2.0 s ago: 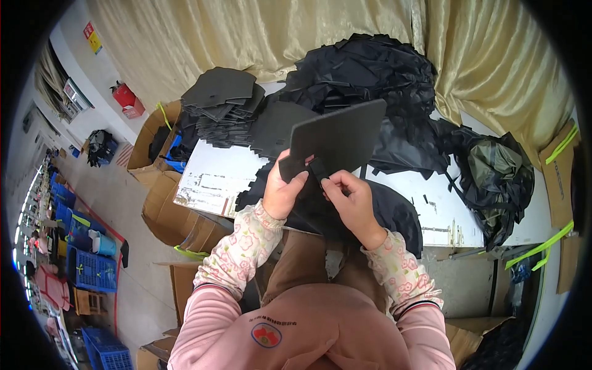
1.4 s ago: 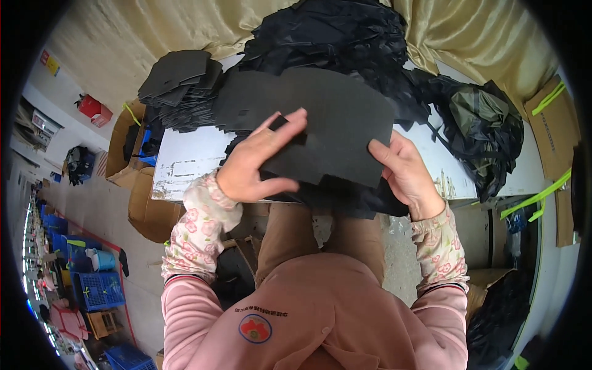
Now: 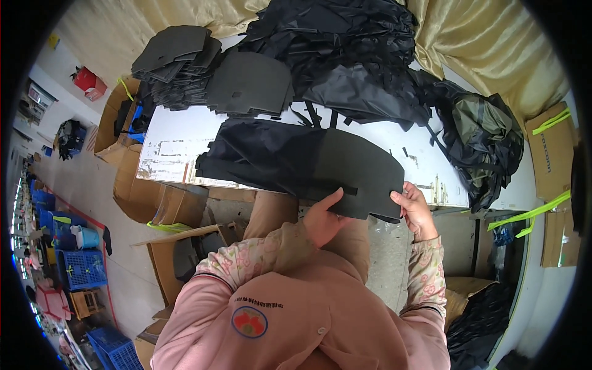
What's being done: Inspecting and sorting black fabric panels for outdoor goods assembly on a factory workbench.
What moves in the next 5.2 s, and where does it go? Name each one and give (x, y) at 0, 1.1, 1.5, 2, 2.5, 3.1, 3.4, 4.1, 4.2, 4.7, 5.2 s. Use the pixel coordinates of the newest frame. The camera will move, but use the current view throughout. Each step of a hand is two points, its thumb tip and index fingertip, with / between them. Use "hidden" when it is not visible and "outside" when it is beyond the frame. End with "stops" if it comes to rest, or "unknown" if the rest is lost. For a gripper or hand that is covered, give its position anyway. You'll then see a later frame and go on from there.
dark gray foam panel: (248, 81) (248, 81) (248, 81) (248, 81) (248, 81) (248, 81) (248, 81) (248, 81) (248, 81) (248, 81) (267, 89)
black fabric panel with strap: (363, 95) (363, 95) (375, 95) (388, 86) (351, 112) (359, 136) (322, 138) (308, 162) (297, 161) (290, 165) (289, 157)
left hand: (341, 192)/(351, 190) (346, 246)/(361, 225) (336, 230)/(359, 197) (343, 149)/(354, 113) (311, 98)/(315, 89) (292, 138)/(302, 126) (230, 119)/(230, 110) (217, 159)/(224, 153) (206, 159)/(215, 153) (260, 123)/(268, 95) (239, 106)/(244, 90)
right hand: (393, 193)/(394, 186) (393, 194)/(398, 191) (411, 132)/(418, 120) (367, 128)/(369, 117) (375, 143)/(377, 129) (414, 106)/(420, 96) (436, 126)/(436, 120) (350, 222)/(347, 185) (347, 228)/(342, 189) (291, 150)/(287, 125) (302, 142)/(301, 139)

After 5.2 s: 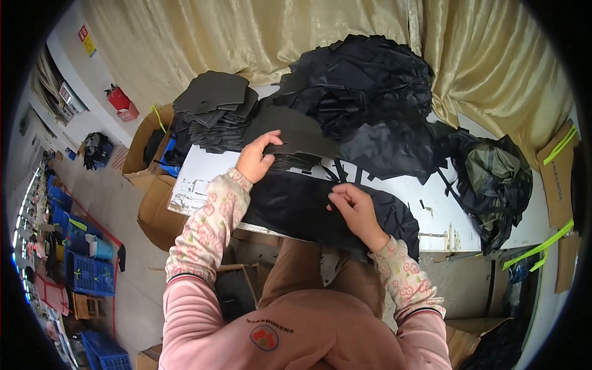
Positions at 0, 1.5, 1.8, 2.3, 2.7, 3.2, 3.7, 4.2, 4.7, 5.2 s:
dark gray foam panel: (301, 145) (379, 225) (379, 224) (381, 223) (380, 223) (377, 231) stops
black fabric panel with strap: (390, 150) (390, 150) (390, 150) (390, 150) (390, 150) (390, 150) (387, 154) (386, 155) (387, 165) (372, 173)
left hand: (275, 160)/(280, 145) (236, 199)/(229, 190) (347, 251)/(360, 261) (367, 244)/(372, 238) (365, 244)/(372, 239) (364, 271)/(382, 244) (360, 263)/(371, 235) (354, 218)/(360, 202) (376, 158)/(374, 147) (334, 132)/(341, 125)
right hand: (331, 198)/(331, 195) (409, 241)/(412, 235) (414, 237)/(414, 232) (411, 242)/(414, 235) (412, 241)/(420, 232) (422, 209)/(426, 203) (391, 183)/(388, 176) (406, 179)/(405, 170) (399, 156)/(405, 150) (388, 170)/(398, 157)

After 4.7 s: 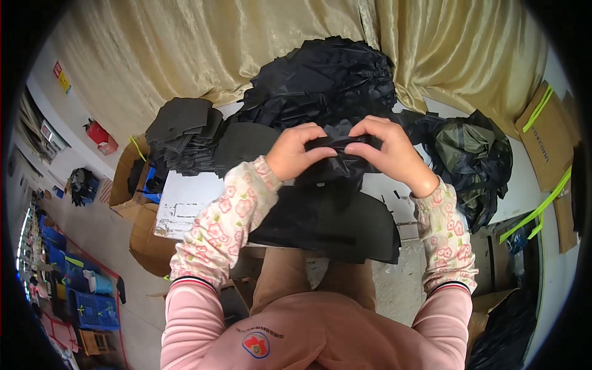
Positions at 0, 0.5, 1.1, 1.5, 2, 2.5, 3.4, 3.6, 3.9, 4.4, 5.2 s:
dark gray foam panel: (245, 146) (245, 146) (245, 146) (245, 146) (245, 146) (245, 146) (256, 145) (289, 159) (333, 190) (316, 197) (352, 223)
black fabric panel with strap: (335, 162) (321, 171) (310, 201) (322, 199) (301, 215) (301, 221) (290, 216) (286, 223) (288, 216) stops
left hand: (332, 157)/(329, 146) (285, 140)/(290, 132) (313, 202)/(327, 178) (268, 207)/(277, 198) (219, 205)/(225, 199) (279, 234)/(285, 218) (243, 169)/(246, 155) (267, 190)/(265, 166) (289, 213)/(302, 191) (260, 210)/(251, 173) (250, 233)/(257, 233)
right hand: (352, 151)/(357, 144) (341, 166)/(350, 152) (343, 169)/(339, 162) (387, 149)/(385, 144) (397, 237)/(384, 229) (346, 223)/(344, 212) (308, 214)/(309, 215) (299, 202)/(303, 202) (304, 209)/(304, 199) (362, 210)/(357, 203) (389, 233)/(391, 227)

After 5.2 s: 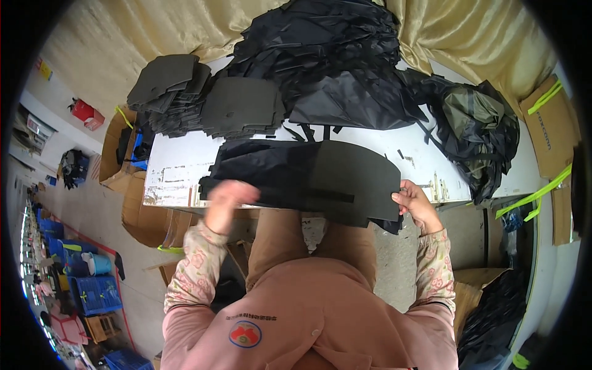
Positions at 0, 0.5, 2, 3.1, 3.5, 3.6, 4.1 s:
dark gray foam panel: (354, 182) (354, 180) (371, 195) stops
black fabric panel with strap: (353, 102) (353, 102) (347, 99) (360, 127) (368, 167) (371, 151) (317, 140)
left hand: (241, 194)/(248, 194) (344, 200)/(352, 199) (335, 192)/(338, 152) (337, 141)/(348, 105) (318, 185)/(342, 172) (301, 185)/(319, 175) (203, 144)/(204, 137)
right hand: (392, 195)/(393, 189) (396, 194)/(396, 187) (382, 122)/(381, 118) (378, 120)/(378, 107) (404, 126)/(400, 113) (414, 104)/(411, 96) (428, 118)/(428, 113)

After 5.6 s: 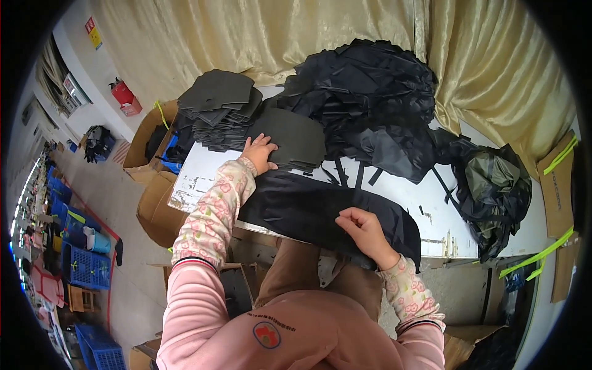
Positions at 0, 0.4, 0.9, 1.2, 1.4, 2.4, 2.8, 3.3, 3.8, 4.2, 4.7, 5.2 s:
dark gray foam panel: (289, 137) (358, 165) (380, 178) (399, 198) (384, 182) (389, 233) (387, 235) (399, 229) (377, 256) stops
black fabric panel with strap: (324, 211) (327, 224) (328, 224) (322, 212) stops
black fabric panel with strap: (393, 150) (393, 150) (393, 150) (393, 150) (393, 150) (393, 150) (393, 150) (393, 150) (392, 152) (385, 150) (334, 163) (289, 179)
left hand: (273, 168)/(275, 148) (312, 187)/(320, 161) (327, 200)/(341, 175) (325, 208)/(352, 187) (304, 186)/(341, 175) (314, 249)/(325, 259) (367, 244)/(374, 241) (364, 293)/(370, 291) (355, 279)/(378, 250) (360, 208)/(369, 175) (312, 159)/(318, 150) (263, 169)/(258, 160)
right hand: (338, 221)/(338, 221) (337, 193)/(338, 193) (343, 192)/(343, 188) (351, 202)/(353, 185) (400, 229)/(385, 189) (414, 244)/(414, 239) (414, 244)/(415, 238) (412, 247)/(417, 242) (411, 184)/(419, 169) (380, 178)/(381, 170) (364, 186)/(363, 158) (333, 171)/(335, 160)

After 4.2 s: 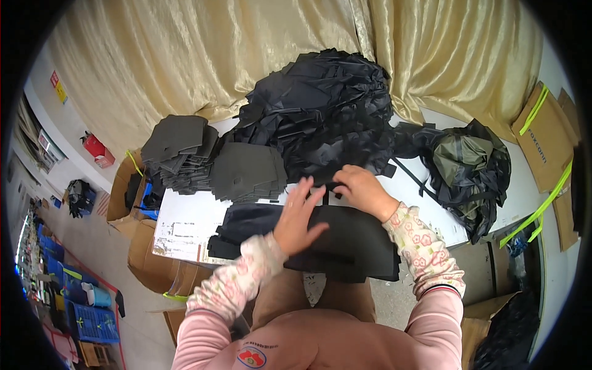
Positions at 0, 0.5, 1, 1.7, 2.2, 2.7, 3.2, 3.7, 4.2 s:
black fabric panel with strap: (333, 166) (285, 192) (247, 216) (271, 276) (281, 245) (276, 229) (276, 222) (302, 243) (301, 246)
left hand: (324, 226)/(325, 194) (261, 192)/(264, 183) (215, 213)/(209, 206) (264, 259)/(279, 247) (239, 265)/(262, 244) (232, 245)/(236, 234) (211, 221)/(205, 216) (223, 245)/(225, 238) (228, 243)/(229, 237)
right hand: (339, 192)/(338, 184) (327, 203)/(320, 176) (291, 196)/(291, 185) (289, 244)/(286, 229) (341, 180)/(345, 166) (359, 166)/(362, 157) (382, 166)/(378, 161) (401, 259)/(394, 253) (356, 293)/(348, 261)

